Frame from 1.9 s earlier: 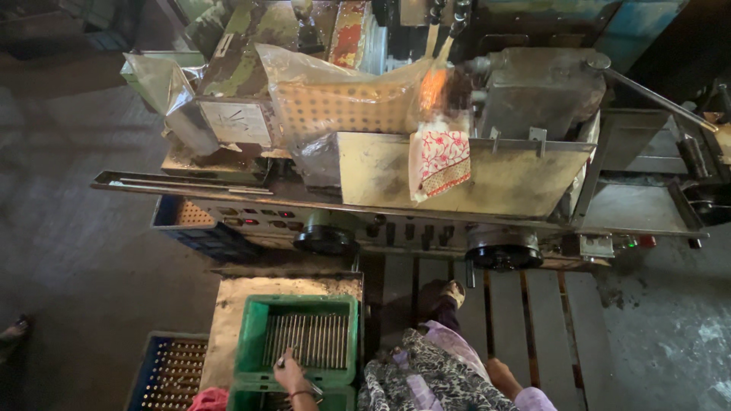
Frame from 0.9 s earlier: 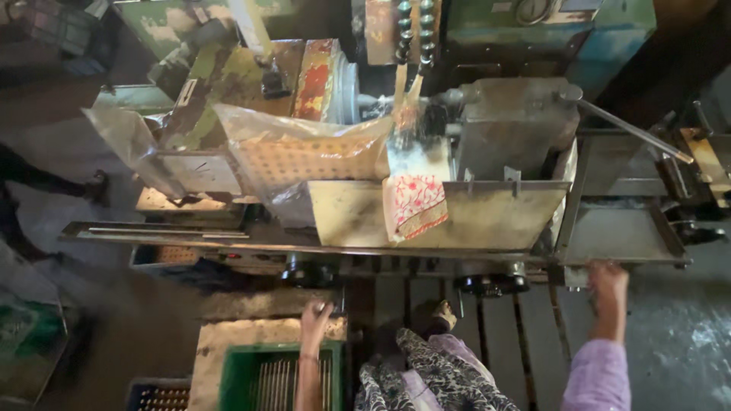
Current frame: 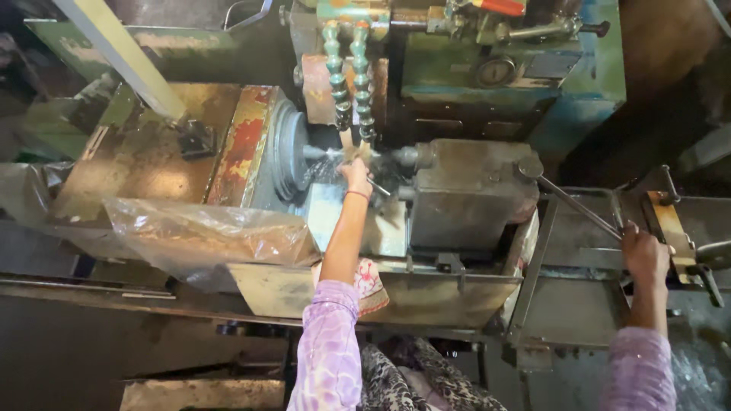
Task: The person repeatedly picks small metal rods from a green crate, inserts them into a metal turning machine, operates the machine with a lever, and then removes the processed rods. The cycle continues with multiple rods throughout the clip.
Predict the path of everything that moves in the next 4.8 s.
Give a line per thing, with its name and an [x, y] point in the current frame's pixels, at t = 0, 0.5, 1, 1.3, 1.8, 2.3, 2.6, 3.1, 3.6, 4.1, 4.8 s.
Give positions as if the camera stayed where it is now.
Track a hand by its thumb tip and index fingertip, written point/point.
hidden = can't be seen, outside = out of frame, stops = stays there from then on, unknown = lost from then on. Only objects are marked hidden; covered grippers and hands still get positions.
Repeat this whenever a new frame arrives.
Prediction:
long metal tailstock lever: [585, 211] [585, 209] [582, 208] [581, 209] [585, 201] [585, 200] [584, 200] [580, 207] [579, 207] [578, 212] [586, 226]
small steel rod: [375, 184] [370, 186] [367, 180] [367, 174] [369, 150] [377, 157] [360, 152] [353, 153] [353, 154] [351, 152] [348, 160]
small steel rod: [356, 153] [356, 153] [356, 153] [355, 159] [378, 140] [361, 155] [351, 157] [346, 157] [342, 160] [341, 161] [373, 207]
metal ring clamp with screw handle: [346, 167] [344, 166] [344, 163] [344, 152] [344, 133] [351, 147] [336, 149] [330, 150] [328, 152] [327, 150] [325, 160]
metal ring clamp with screw handle: [331, 153] [331, 153] [331, 153] [331, 147] [357, 127] [339, 143] [327, 150] [319, 155] [316, 159] [315, 160] [360, 184]
left hand: [360, 151]/[348, 150] [356, 144]/[351, 149] [356, 149]/[349, 142] [356, 145]/[347, 139] [374, 129]/[358, 122] [365, 139]/[351, 135] [356, 142]/[337, 138] [346, 142]/[327, 141] [343, 144]/[324, 144] [340, 143]/[322, 143] [381, 195]/[375, 200]
right hand: [625, 210]/[628, 234] [632, 209]/[631, 232] [632, 213]/[630, 236] [631, 213]/[629, 234] [641, 202]/[636, 215] [643, 202]/[638, 215] [644, 202]/[639, 215] [627, 213]/[624, 229] [625, 210]/[627, 224] [621, 218]/[621, 236] [531, 360]/[526, 364]

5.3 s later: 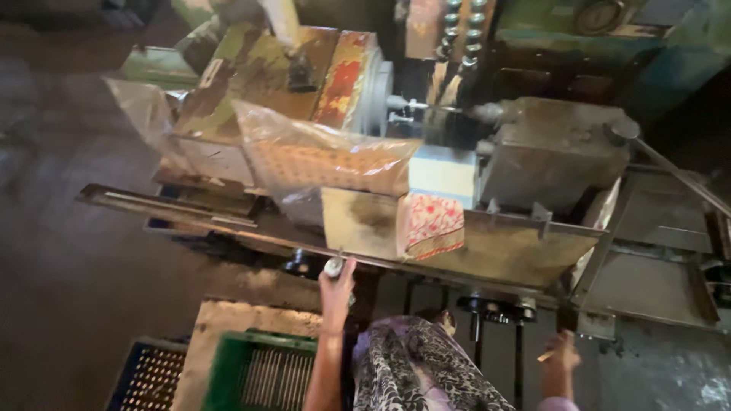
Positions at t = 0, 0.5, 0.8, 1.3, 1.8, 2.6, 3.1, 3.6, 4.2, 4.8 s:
small steel rod: [337, 275] [282, 352] [262, 393] [244, 408] [229, 400] outside hidden hidden hidden hidden
metal ring clamp with screw handle: [333, 267] [283, 352] [269, 387] [247, 404] [232, 398] [323, 364] [375, 387] [369, 392] outside outside
left hand: [355, 260]/[352, 267] [292, 332]/[293, 349] [281, 369]/[273, 388] [254, 382]/[253, 406] [240, 375]/[244, 392] outside outside outside outside/[253, 401] outside
right hand: [567, 316]/[553, 321] [311, 340]/[309, 353] [294, 365]/[291, 375] [266, 385]/[260, 389] [244, 397]/[245, 386] [331, 371]/[336, 361] [382, 396]/[388, 387] [378, 402]/[382, 393] outside outside

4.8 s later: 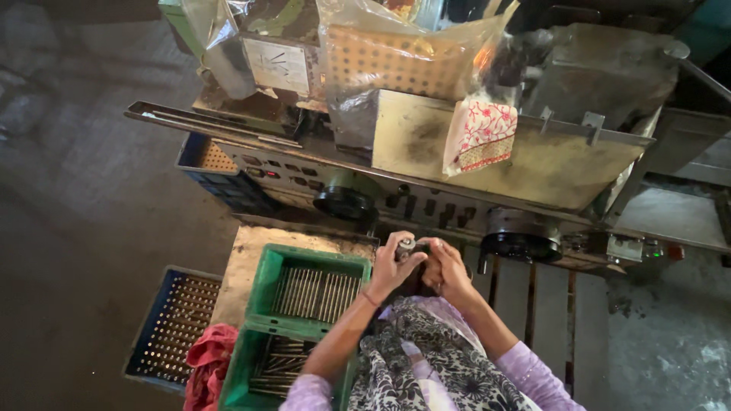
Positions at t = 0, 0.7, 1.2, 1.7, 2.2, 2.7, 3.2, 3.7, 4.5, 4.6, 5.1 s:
long metal tailstock lever: [708, 80] [708, 80] [708, 80] [708, 80] [708, 80] [708, 80] [708, 80] [708, 80] [708, 80] [708, 80] outside
small steel rod: [403, 250] [400, 260] [416, 247] [419, 274] [416, 274] [315, 301] [311, 326] [312, 324] [387, 200] [419, 172] [536, 34]
metal ring clamp with screw handle: [411, 243] [410, 232] [424, 238] [432, 252] [430, 253] [311, 299] [296, 308] [297, 306] [387, 198] [420, 170] [469, 78]
left hand: [423, 250]/[410, 235] [426, 233]/[419, 234] [443, 239]/[432, 236] [443, 247]/[433, 245] [440, 248]/[432, 248] [328, 278]/[318, 284] [304, 284]/[301, 296] [307, 283]/[302, 294] [402, 201]/[392, 196] [436, 177]/[427, 168] outside/[529, 2]
right hand: [437, 240]/[425, 245] [431, 242]/[435, 237] [446, 249]/[441, 246] [457, 289]/[453, 292] [448, 282]/[446, 285] [480, 332]/[492, 340] [469, 335]/[477, 341] [466, 326]/[475, 331] [629, 193]/[624, 203] [669, 151]/[667, 162] outside

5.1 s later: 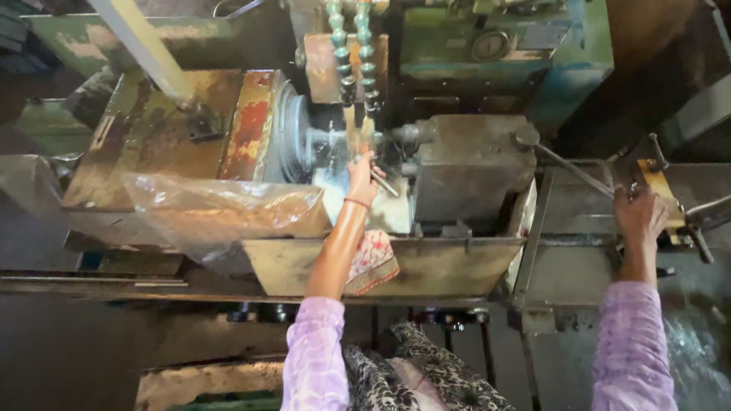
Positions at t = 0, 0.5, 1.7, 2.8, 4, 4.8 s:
long metal tailstock lever: [583, 176] [582, 164] [583, 153] [581, 147] [574, 152] [572, 174]
small steel rod: [360, 135] [360, 135] [376, 132] [366, 151] [352, 133] [346, 263]
small steel rod: [383, 183] [383, 148] [391, 134] [368, 144] [359, 116] [338, 145]
metal ring clamp with screw handle: hidden hidden [355, 115] [338, 133] [329, 131] [336, 262]
metal ring clamp with screw handle: [324, 240] [357, 133] hidden [349, 129] [335, 117] [318, 145]
left hand: [373, 147]/[367, 151] [367, 113]/[363, 115] [377, 99]/[369, 100] [353, 114]/[346, 121] [349, 107]/[333, 110] [353, 266]/[349, 268]
right hand: [612, 178]/[626, 189] [618, 152]/[622, 171] [634, 147]/[631, 162] [632, 142]/[631, 154] [609, 154]/[612, 168] [536, 317]/[531, 323]

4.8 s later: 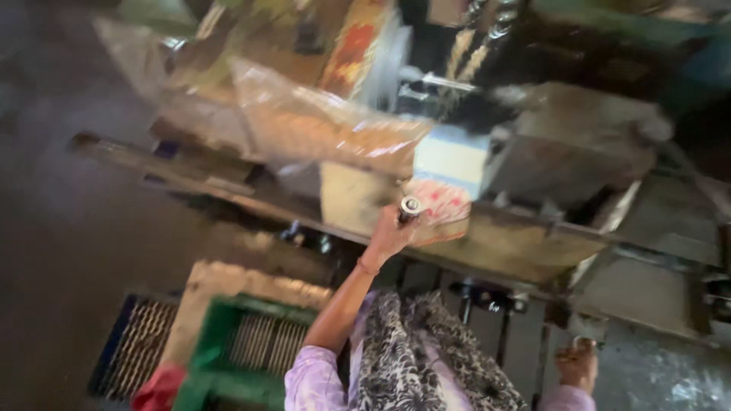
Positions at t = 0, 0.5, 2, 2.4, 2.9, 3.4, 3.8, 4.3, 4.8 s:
small steel rod: [408, 212] [277, 335] [214, 385] hidden hidden hidden hidden hidden hidden
metal ring clamp with screw handle: [410, 205] [271, 326] [274, 356] [345, 358] [356, 365] [313, 376] [269, 399] outside outside
left hand: [427, 214]/[421, 215] [285, 323]/[279, 325] [193, 378]/[203, 375] outside/[157, 410] outside outside/[208, 409] outside/[260, 390] outside outside
right hand: [592, 320]/[584, 325] [360, 322]/[358, 321] [286, 366]/[289, 356] [355, 368]/[359, 361] [366, 377]/[370, 370] [326, 386]/[328, 376] [288, 410]/[288, 397] outside outside

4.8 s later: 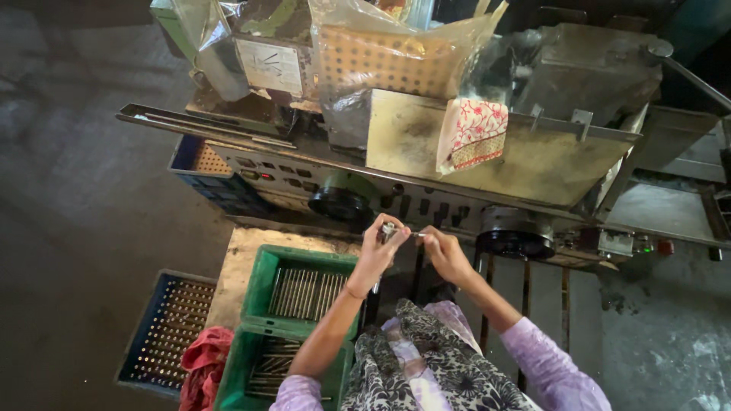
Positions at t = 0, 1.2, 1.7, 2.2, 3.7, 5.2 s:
long metal tailstock lever: [701, 86] [701, 86] [701, 86] [701, 86] [701, 86] outside
small steel rod: [382, 263] [413, 257] [405, 260] [350, 282] [316, 295] [521, 17]
metal ring clamp with screw handle: [400, 232] [426, 230] [424, 236] [346, 265] [315, 292] outside
left hand: [409, 232]/[401, 231] [432, 224]/[425, 226] [436, 231]/[426, 235] [363, 254]/[357, 256] [324, 284]/[313, 285] outside
right hand: [425, 237]/[422, 244] [443, 261]/[443, 265] [441, 263]/[440, 271] [450, 280]/[460, 288] [466, 327]/[473, 335] outside

